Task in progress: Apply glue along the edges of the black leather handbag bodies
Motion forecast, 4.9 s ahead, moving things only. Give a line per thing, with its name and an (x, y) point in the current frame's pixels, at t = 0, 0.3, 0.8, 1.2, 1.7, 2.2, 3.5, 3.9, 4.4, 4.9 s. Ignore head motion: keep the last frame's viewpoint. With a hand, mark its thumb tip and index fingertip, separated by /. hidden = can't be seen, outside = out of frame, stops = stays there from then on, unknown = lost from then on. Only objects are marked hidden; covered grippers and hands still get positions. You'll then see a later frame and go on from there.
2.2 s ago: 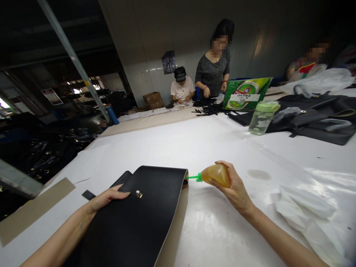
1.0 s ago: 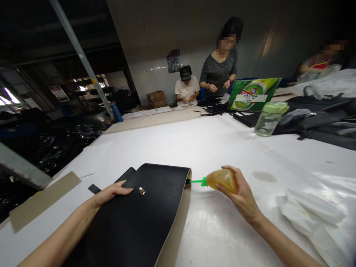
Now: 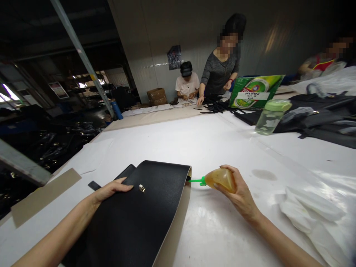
black leather handbag body: (138, 216) (139, 217) (139, 217) (138, 218) (138, 220) (138, 221) (138, 225) (137, 225) (136, 229) (136, 228)
glue squeeze bottle with green nozzle: (220, 180) (218, 182) (218, 180) (216, 183) (215, 178) (215, 179) (216, 196) (215, 202) (211, 214) (212, 179)
right hand: (216, 183)/(221, 169) (214, 184)/(219, 169) (215, 183)/(221, 169) (212, 185)/(218, 170) (212, 180)/(217, 167) (212, 180)/(216, 170) (214, 192)/(217, 180) (213, 198)/(215, 186) (210, 211)/(212, 196) (209, 180)/(216, 167)

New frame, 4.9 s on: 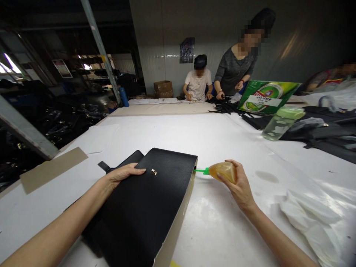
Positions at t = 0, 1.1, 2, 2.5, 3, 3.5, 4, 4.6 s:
black leather handbag body: (147, 206) (146, 210) (145, 213) (144, 214) (144, 212) (144, 212) (145, 214) (145, 215)
glue squeeze bottle with green nozzle: (222, 172) (221, 193) (216, 227) (218, 227) (214, 232) (216, 225) (219, 235) (217, 250)
right hand: (220, 173)/(226, 162) (220, 194)/(224, 184) (215, 226)/(218, 206) (216, 229)/(220, 210) (214, 224)/(216, 205) (217, 216)/(220, 200) (216, 241)/(220, 219) (215, 256)/(219, 230)

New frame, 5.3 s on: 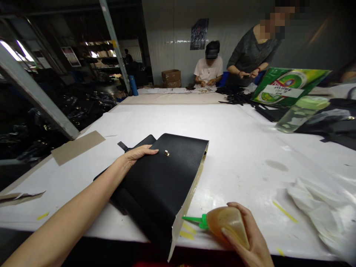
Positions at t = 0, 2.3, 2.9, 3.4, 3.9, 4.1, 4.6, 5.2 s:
black leather handbag body: (162, 188) (173, 160) (172, 153) (174, 151) (176, 150) (176, 150) (176, 152) (175, 154)
glue squeeze bottle with green nozzle: (226, 225) hidden (287, 199) (238, 153) (231, 156) (231, 151) (230, 153) (231, 164)
left hand: (159, 152)/(161, 151) (181, 121)/(181, 122) (156, 138)/(159, 126) (157, 137)/(161, 126) (157, 136)/(164, 128) (157, 137)/(163, 128) (157, 138)/(163, 129) (157, 139)/(162, 131)

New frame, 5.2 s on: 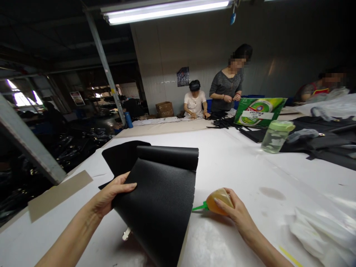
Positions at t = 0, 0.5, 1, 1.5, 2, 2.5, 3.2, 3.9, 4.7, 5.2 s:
black leather handbag body: (157, 200) (157, 202) (157, 204) (156, 207) (155, 208) (154, 209) (156, 212) (156, 225) (153, 229) (154, 226)
glue squeeze bottle with green nozzle: (219, 202) (219, 196) (220, 202) (224, 210) (222, 211) (223, 220) (224, 217) (224, 228) (221, 259) (226, 238)
left hand: (137, 186)/(144, 174) (137, 186)/(144, 175) (136, 187)/(144, 174) (144, 179)/(149, 172) (141, 179)/(145, 173) (141, 179)/(147, 171) (146, 178)/(151, 170) (146, 184)/(147, 177) (148, 179)/(148, 175) (147, 177)/(147, 171)
right hand: (217, 197)/(219, 193) (218, 192)/(221, 187) (220, 197)/(220, 193) (224, 205)/(226, 201) (222, 208)/(226, 201) (221, 216)/(225, 206) (222, 217)/(226, 205) (221, 229)/(224, 215) (219, 252)/(220, 229) (223, 239)/(227, 221)

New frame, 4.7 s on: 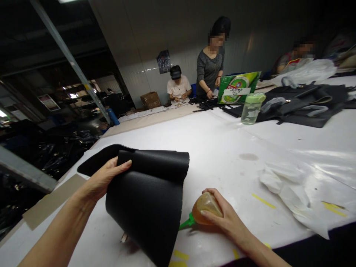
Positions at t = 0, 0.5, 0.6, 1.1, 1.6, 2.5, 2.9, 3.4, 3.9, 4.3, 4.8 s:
black leather handbag body: (146, 200) (146, 198) (146, 198) (146, 196) (146, 194) (146, 201) (140, 208) (131, 224) (126, 230) (123, 235) (121, 239)
glue squeeze bottle with green nozzle: (206, 210) (210, 195) (208, 203) (206, 193) (207, 183) (209, 204) (209, 210) (203, 221) (204, 220) (204, 227) (201, 238)
left hand: (134, 162)/(135, 159) (133, 160)/(134, 156) (133, 160)/(134, 156) (133, 158)/(135, 152) (133, 158)/(135, 154) (130, 165)/(132, 161) (120, 174)/(123, 166) (104, 199)/(107, 189) (93, 220)/(93, 207) (85, 228)/(86, 210) (80, 237)/(77, 216)
right hand: (204, 205)/(205, 190) (207, 196)/(210, 184) (206, 199)/(208, 186) (203, 193)/(206, 180) (204, 181)/(207, 172) (206, 204)/(210, 192) (206, 211)/(210, 197) (200, 217)/(202, 201) (201, 224)/(205, 206) (201, 229)/(204, 209) (199, 236)/(201, 214)

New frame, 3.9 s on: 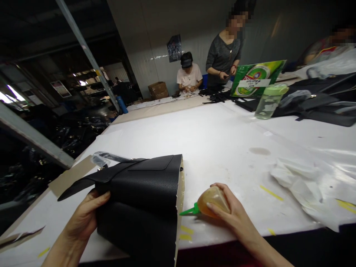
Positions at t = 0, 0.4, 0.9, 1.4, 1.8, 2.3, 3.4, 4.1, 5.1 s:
black leather handbag body: (139, 204) (136, 208) (134, 211) (133, 214) (133, 211) (133, 208) (144, 182) stops
glue squeeze bottle with green nozzle: (212, 203) (211, 209) (208, 218) (205, 224) (203, 217) (202, 210) (199, 162) (195, 179) (194, 169)
left hand: (112, 192)/(110, 181) (104, 197)/(103, 184) (100, 205)/(96, 188) (97, 207)/(94, 193) (97, 207)/(96, 193) (99, 193)/(102, 187) (116, 194)/(115, 187) (116, 196)/(116, 188) (116, 198)/(116, 190)
right hand: (209, 206)/(212, 191) (208, 210)/(212, 194) (206, 215)/(208, 198) (203, 220)/(204, 203) (201, 213)/(203, 197) (198, 208)/(201, 194) (197, 159)/(203, 154) (192, 173)/(194, 167) (192, 166)/(195, 161)

